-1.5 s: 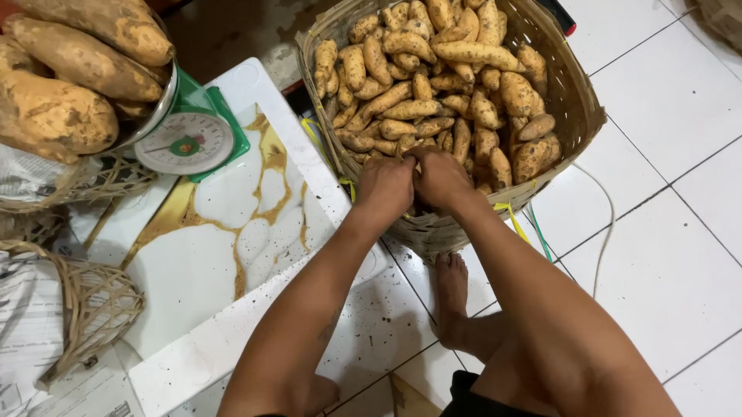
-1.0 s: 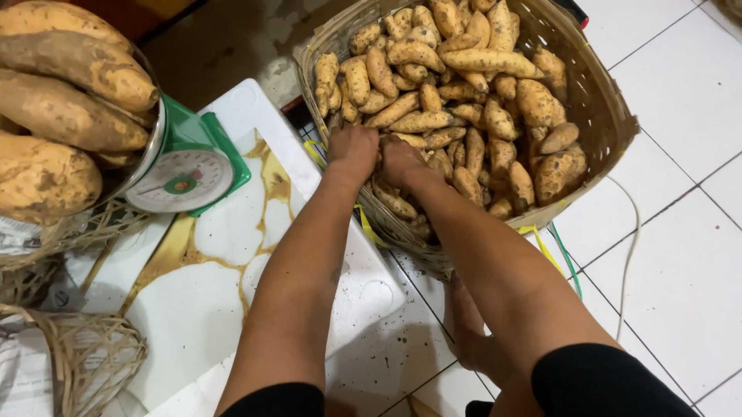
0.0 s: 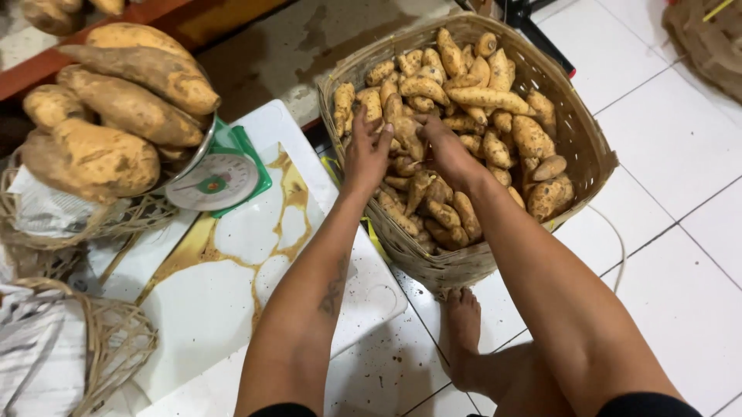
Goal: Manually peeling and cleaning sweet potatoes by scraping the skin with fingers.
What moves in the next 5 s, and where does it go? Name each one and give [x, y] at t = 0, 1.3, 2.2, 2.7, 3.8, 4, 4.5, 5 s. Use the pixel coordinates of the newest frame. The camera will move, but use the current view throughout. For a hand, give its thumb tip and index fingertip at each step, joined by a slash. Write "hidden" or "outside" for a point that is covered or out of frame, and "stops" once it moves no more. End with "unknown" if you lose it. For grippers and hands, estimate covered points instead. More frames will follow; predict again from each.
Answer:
small dirt-speckled sweet potato: [406, 134] [393, 180] [434, 197] [383, 203] [355, 212] [376, 220] [393, 233] [400, 203]
left hand: [388, 131]/[360, 109] [390, 206]/[374, 159] [396, 193]/[379, 168] [367, 189]/[368, 172] [338, 212]/[342, 167] [353, 222]/[367, 173] [370, 204]/[374, 170] [401, 228]/[376, 174]
right hand: [419, 133]/[412, 124] [401, 206]/[398, 165] [461, 207]/[460, 163] [399, 235]/[399, 181] [361, 225]/[354, 177] [379, 213]/[360, 185] [405, 197]/[367, 180] [428, 166]/[417, 142]

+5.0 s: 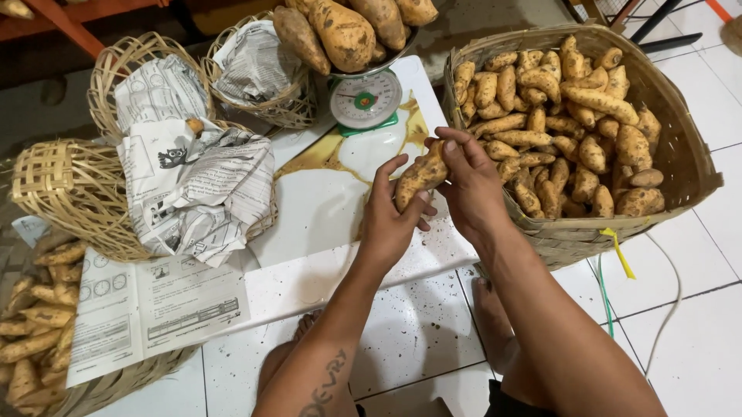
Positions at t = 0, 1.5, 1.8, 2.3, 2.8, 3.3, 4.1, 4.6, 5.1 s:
small dirt-speckled sweet potato: [422, 176] [400, 214] [404, 210] [409, 211] [402, 215] [414, 210] [404, 181] [411, 180] [406, 176]
left hand: [422, 196]/[402, 154] [376, 173]/[389, 148] [385, 174]/[392, 145] [393, 188]/[397, 153] [389, 183]/[405, 150] [407, 191]/[413, 155] [421, 194]/[392, 143] [427, 199]/[401, 149] [420, 191]/[405, 157]
right hand: [450, 143]/[440, 127] [392, 176]/[369, 167] [408, 168]/[378, 171] [409, 172]/[385, 176] [406, 179]/[384, 175] [421, 158]/[404, 170] [409, 166]/[396, 142] [405, 169]/[418, 144] [406, 172]/[421, 158]

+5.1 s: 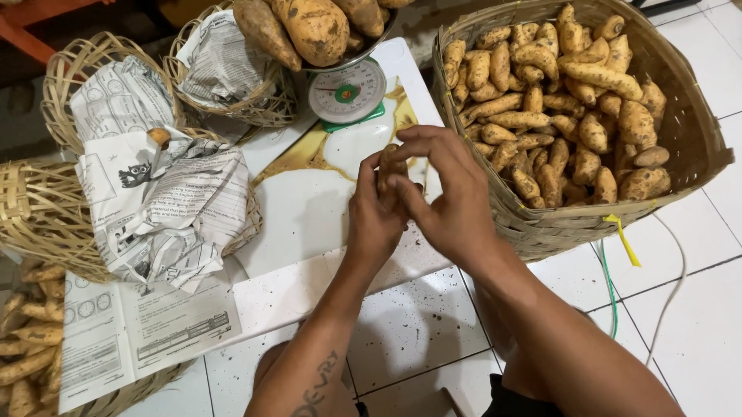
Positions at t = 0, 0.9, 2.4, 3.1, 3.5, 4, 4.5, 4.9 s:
small dirt-speckled sweet potato: [392, 177] [391, 186] [376, 194] [379, 182] [380, 176] [368, 176] [356, 176] [362, 181]
left hand: [409, 191]/[392, 155] [409, 177]/[398, 163] [349, 153]/[373, 141] [371, 157]/[354, 135] [374, 164]/[342, 151] [350, 161]/[367, 147] [334, 162]/[346, 159] [353, 163]/[363, 154]
right hand: [391, 175]/[405, 160] [516, 314]/[500, 290] [378, 219]/[368, 161] [386, 215]/[373, 163] [393, 209]/[383, 149] [371, 210]/[360, 159] [357, 228]/[353, 170] [366, 218]/[380, 161]

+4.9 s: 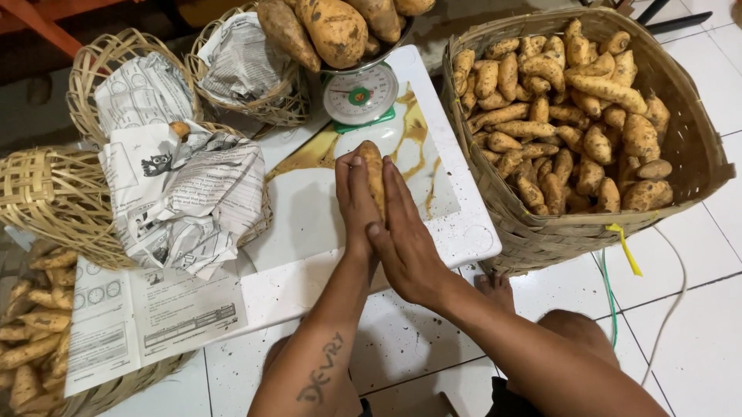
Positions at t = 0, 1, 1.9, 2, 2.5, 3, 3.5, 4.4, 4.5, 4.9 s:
small dirt-speckled sweet potato: [372, 178] [392, 183] [419, 201] [427, 195] [387, 180] [392, 185] [390, 195] [389, 197] [401, 208] [404, 212]
left hand: [364, 161]/[373, 152] [396, 172]/[397, 156] [406, 175]/[419, 183] [425, 182]/[426, 171] [383, 162]/[365, 158] [393, 162]/[387, 162] [399, 165]/[395, 156] [372, 155]/[387, 182] [389, 157]/[398, 185] [408, 170]/[409, 182]
right hand: [377, 215]/[391, 159] [378, 200]/[385, 152] [427, 159]/[417, 124] [436, 152]/[418, 129] [396, 199]/[403, 160] [402, 208]/[403, 180] [410, 179]/[396, 202] [404, 216]/[401, 185] [401, 227]/[406, 190] [394, 237]/[386, 215]

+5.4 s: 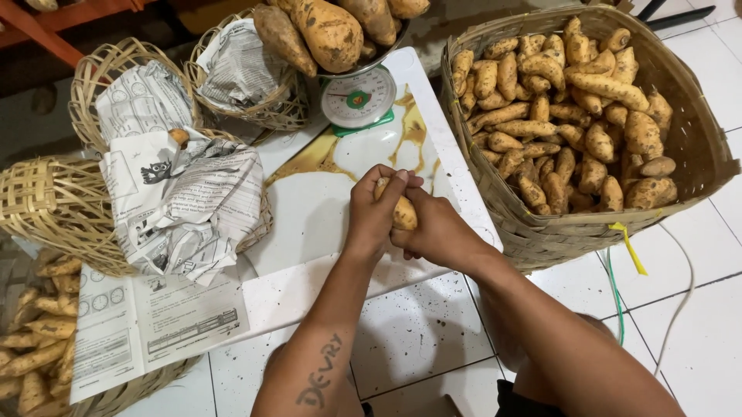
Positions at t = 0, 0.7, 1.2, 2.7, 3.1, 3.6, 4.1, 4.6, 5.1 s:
small dirt-speckled sweet potato: [400, 210] [398, 177] [399, 175] [404, 198] [423, 212] [415, 204] [409, 192] [375, 174] [436, 215]
left hand: [407, 175]/[405, 189] [395, 165]/[396, 150] [399, 172]/[395, 141] [371, 175]/[410, 189] [403, 174]/[429, 190] [391, 180]/[419, 177] [395, 180]/[416, 193] [367, 170]/[376, 183] [428, 189]/[432, 200]
right hand: [385, 240]/[398, 218] [411, 190]/[400, 154] [416, 174]/[399, 153] [407, 179]/[396, 154] [437, 146]/[410, 177] [416, 173]/[405, 143] [421, 168]/[397, 162] [372, 219]/[375, 164] [452, 147]/[402, 151]

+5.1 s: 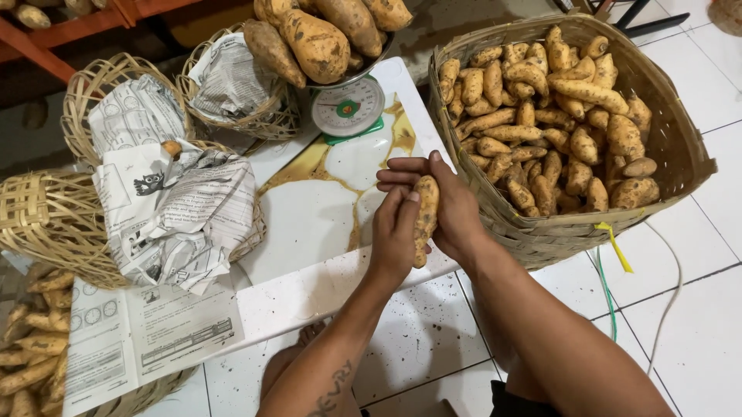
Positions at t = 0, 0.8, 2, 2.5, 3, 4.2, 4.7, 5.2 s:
small dirt-speckled sweet potato: [424, 219] [392, 189] [373, 182] [374, 182] [388, 190] [361, 187] [385, 183] [427, 194]
left hand: [415, 194]/[421, 205] [371, 173]/[392, 184] [359, 168]/[375, 182] [367, 175]/[385, 184] [391, 180]/[390, 189] [358, 170]/[350, 180] [378, 173]/[378, 166] [443, 205]/[407, 154]
right hand: [437, 152]/[389, 158] [391, 191]/[381, 159] [363, 223]/[363, 170] [372, 215]/[372, 163] [404, 185]/[395, 148] [371, 215]/[373, 176] [387, 192]/[391, 168] [446, 148]/[418, 143]

